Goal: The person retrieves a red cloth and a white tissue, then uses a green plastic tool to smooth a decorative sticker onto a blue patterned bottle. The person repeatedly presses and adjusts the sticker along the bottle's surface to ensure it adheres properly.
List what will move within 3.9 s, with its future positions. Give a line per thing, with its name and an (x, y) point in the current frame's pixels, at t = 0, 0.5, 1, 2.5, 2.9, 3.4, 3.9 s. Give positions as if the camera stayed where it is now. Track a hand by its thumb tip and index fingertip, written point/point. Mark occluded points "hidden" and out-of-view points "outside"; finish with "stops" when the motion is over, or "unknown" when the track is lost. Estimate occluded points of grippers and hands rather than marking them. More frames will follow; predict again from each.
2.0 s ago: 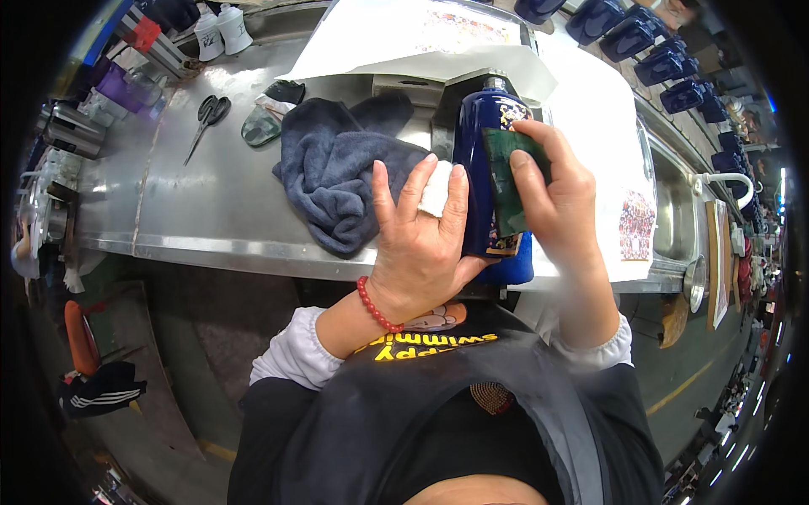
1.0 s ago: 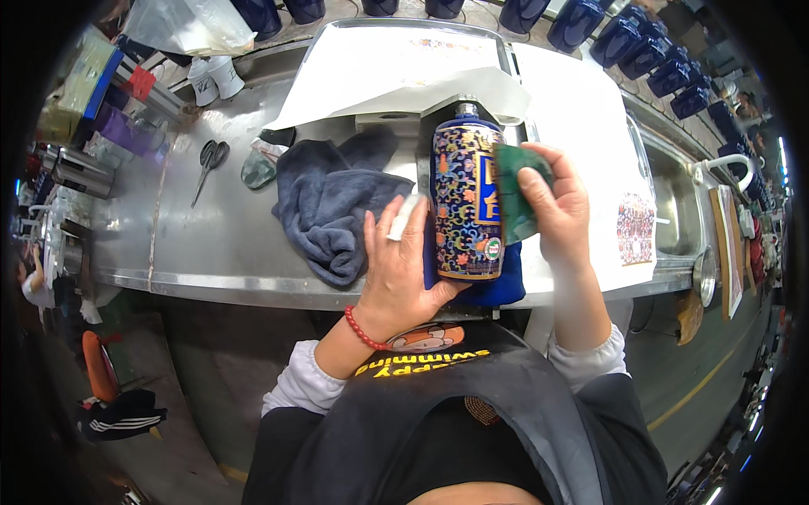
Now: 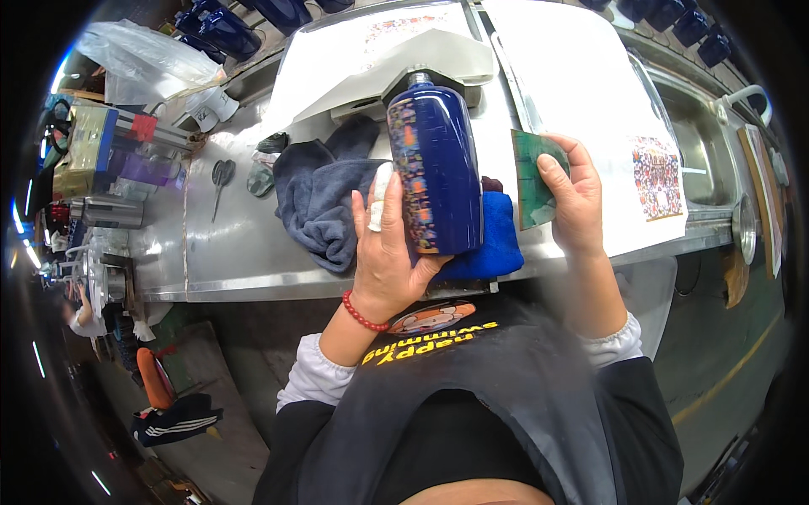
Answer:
green plastic scraper: (532, 179) (542, 212) hidden hidden hidden hidden hidden
red cloth bag: hidden hidden hidden hidden (270, 272) (307, 331) (304, 334)
left hand: (460, 252)/(394, 170) (455, 246)/(386, 168) (452, 292)/(438, 269) (288, 181)/(286, 182) (256, 266)/(242, 253) (296, 338)/(294, 330) (281, 326)/(280, 329)
right hand: (538, 158)/(533, 140) (549, 195)/(548, 168) (541, 171)/(536, 148) (350, 279)/(322, 282) (341, 279)/(322, 279) (343, 274)/(323, 275) (347, 268)/(326, 272)

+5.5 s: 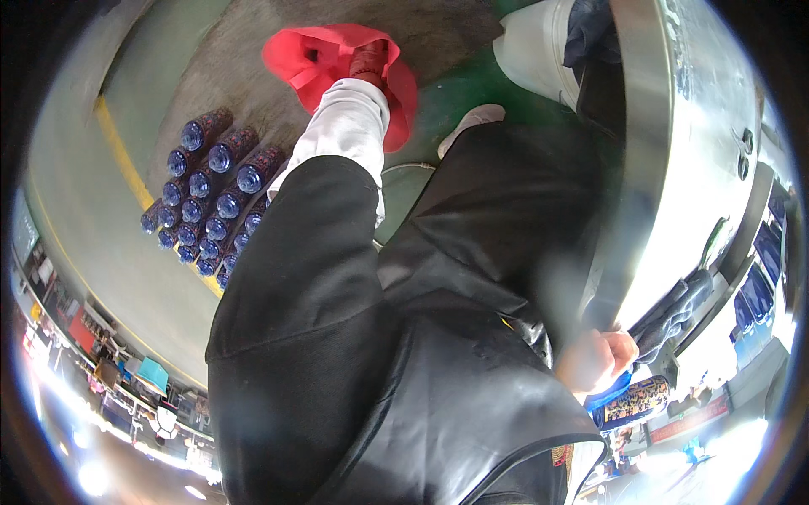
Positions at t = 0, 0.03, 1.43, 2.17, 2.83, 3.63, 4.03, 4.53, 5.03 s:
white tissue roll: hidden hidden (488, 274) (403, 124) (356, 73) hidden hidden hidden hidden
white tissue piece: hidden hidden hidden (607, 362) (587, 284) (553, 366) (563, 415) outside outside
left hand: (382, 54)/(377, 40) (382, 54)/(376, 38) (460, 255)/(521, 224) (397, 110)/(394, 93) (360, 50)/(341, 52) (561, 341)/(567, 336) (568, 402)/(579, 396) outside outside
right hand: (587, 328)/(590, 333) (586, 328)/(589, 335) (602, 301)/(587, 247) (628, 376)/(610, 359) (614, 320)/(599, 273) (582, 372)/(575, 350) (582, 420)/(588, 402) outside outside

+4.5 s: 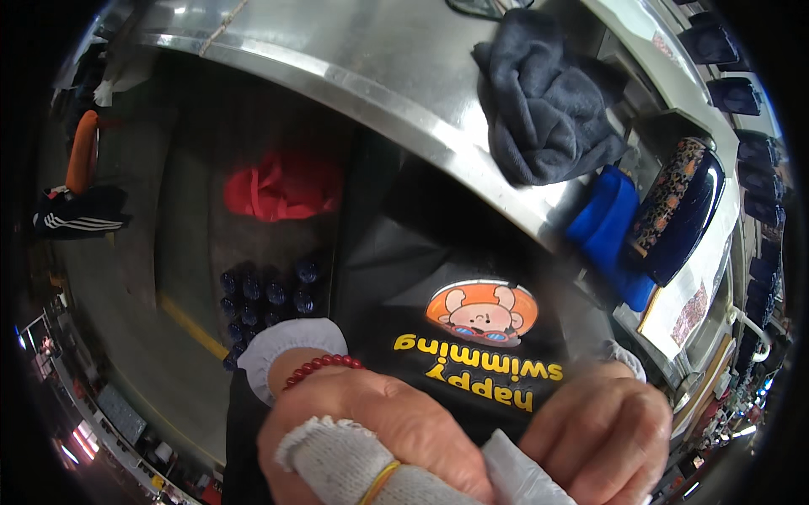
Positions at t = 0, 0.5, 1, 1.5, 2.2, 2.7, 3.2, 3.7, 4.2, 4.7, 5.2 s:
white tissue piece: (518, 477) (552, 472) (526, 230) (488, 226) outside (691, 412) (617, 439) hidden hidden hidden hidden
gray-blue towel: (546, 101) (546, 101) (546, 101) (546, 101) (546, 101) (546, 101) (546, 101) (546, 101) (546, 101) (552, 91) (567, 95)
left hand: outside outside (488, 284)/(528, 222) (466, 244)/(464, 207) (315, 420)/(410, 428) (539, 303)/(554, 275) (613, 188)/(620, 205) (561, 101)/(569, 115) (583, 179)/(591, 177) (517, 146)/(533, 105) (609, 262)/(671, 264)
right hand: outside (516, 471)/(509, 466) (541, 265)/(504, 227) (514, 227)/(503, 191) (550, 494)/(536, 473) (678, 426)/(681, 417) (614, 443)/(621, 440) (579, 415)/(587, 415) (660, 303)/(675, 287) (646, 270)/(661, 243) (712, 323)/(716, 310)

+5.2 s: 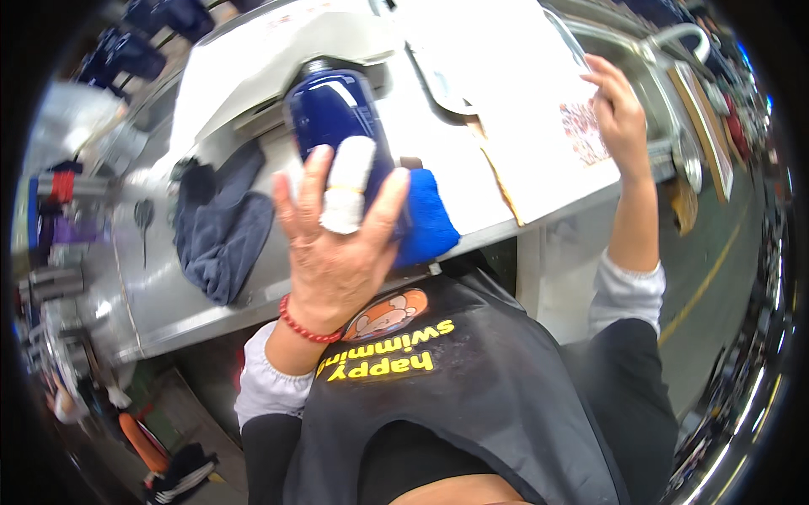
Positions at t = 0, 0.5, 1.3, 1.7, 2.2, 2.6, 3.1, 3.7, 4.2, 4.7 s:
blue patterned bottle: (339, 133) (337, 161) (327, 166) (328, 167) (329, 166) (327, 167) (324, 170) (349, 161) (349, 164) (349, 155)
floral decorative sticker: (584, 129) (584, 129) (584, 129) (588, 126) (590, 129) (595, 129) (609, 122) (621, 116) (626, 114) (606, 35)
left hand: (382, 232)/(403, 178) (360, 246)/(309, 204) (348, 251)/(280, 210) (347, 248)/(285, 207) (349, 250)/(287, 208) (350, 252)/(285, 210) (348, 253)/(283, 213) (377, 252)/(328, 208) (387, 251)/(336, 186) (394, 243)/(378, 190)
right hand: (597, 98)/(585, 85) (599, 96)/(598, 108) (596, 94)/(590, 103) (585, 97)/(579, 103) (591, 98)/(601, 110) (602, 101)/(606, 103) (618, 94)/(624, 95) (611, 107)/(621, 109) (631, 86)/(637, 86) (623, 12)/(631, 18)

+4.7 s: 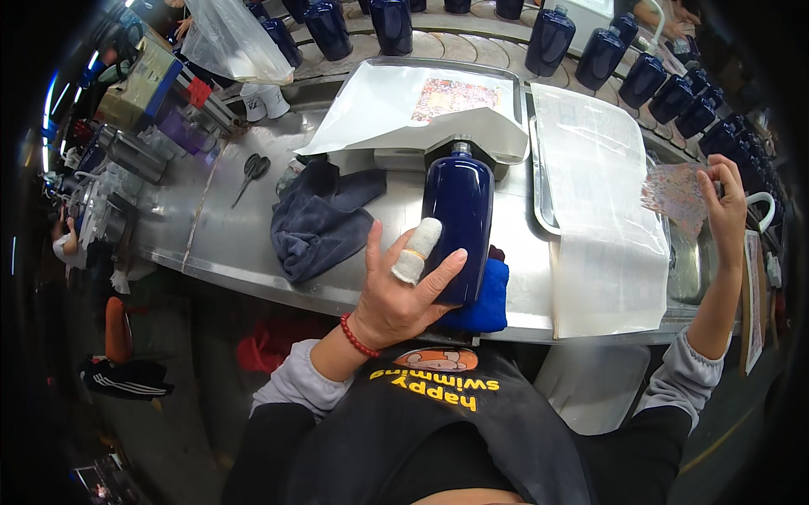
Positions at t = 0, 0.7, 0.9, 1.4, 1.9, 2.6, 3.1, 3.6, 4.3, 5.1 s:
blue patterned bottle: (456, 221) (437, 283) (437, 283) (437, 283) (437, 283) (426, 202) (425, 211) (437, 208) (434, 202) (417, 203)
green plastic scraper: hidden (630, 177) (623, 225) hidden hidden (516, 242) hidden hidden hidden hidden
floral decorative sticker: (676, 196) (534, 235) (518, 265) (457, 237) (461, 235) (472, 235) (488, 229) (489, 221) (485, 219) (478, 219)
left hand: (454, 303)/(465, 256) (516, 262)/(514, 206) (457, 268)/(445, 242) (432, 185)/(424, 188) (436, 172)/(428, 180) (456, 260)/(441, 189) (458, 280)/(438, 199) (453, 292)/(435, 212) (467, 262)/(435, 175) (434, 256)/(415, 187)
right hand: (703, 174)/(708, 181) (558, 226)/(593, 215) (558, 278)/(596, 260) (494, 189)/(505, 196) (495, 184)/(504, 194) (511, 200)/(501, 188) (526, 203)/(523, 195) (530, 198)/(524, 193) (523, 197)/(523, 200) (523, 190)/(516, 192)

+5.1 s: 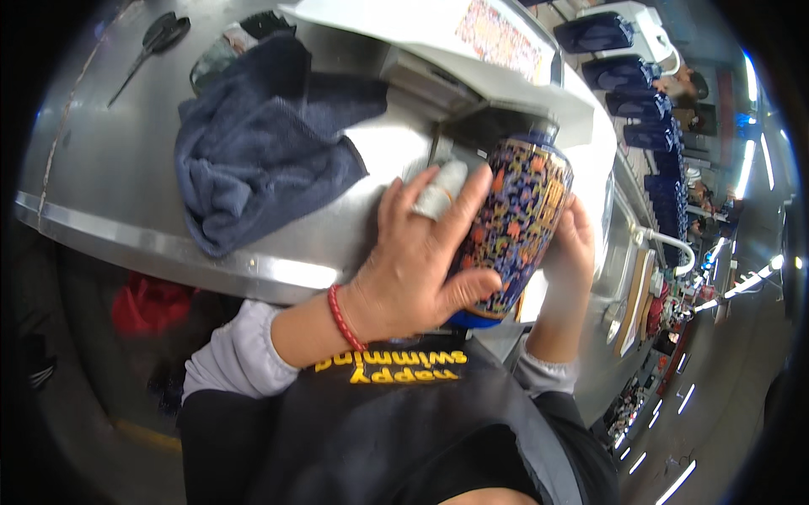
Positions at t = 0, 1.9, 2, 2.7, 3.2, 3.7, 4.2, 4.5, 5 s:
blue patterned bottle: (512, 225) (490, 230) (491, 230) (490, 225) (487, 224) (498, 230) (507, 232) (500, 232) (497, 229)
floral decorative sticker: (518, 227) (495, 237) (496, 238) (492, 236) (489, 234) (499, 239) stops
left hand: (495, 284)/(476, 169) (470, 302)/(498, 174) (471, 303)/(499, 173) (486, 275)/(490, 145) (488, 277)/(495, 147) (489, 278)/(496, 148) (478, 287)/(500, 154) (449, 292)/(505, 160) (441, 290)/(514, 167)
right hand: (565, 211)/(547, 199) (521, 244)/(516, 203) (519, 245)/(516, 201) (525, 221)/(514, 209) (524, 202)/(525, 190) (508, 238)/(536, 185) (508, 260)/(546, 193) (490, 296)/(538, 186) (477, 301)/(534, 184)

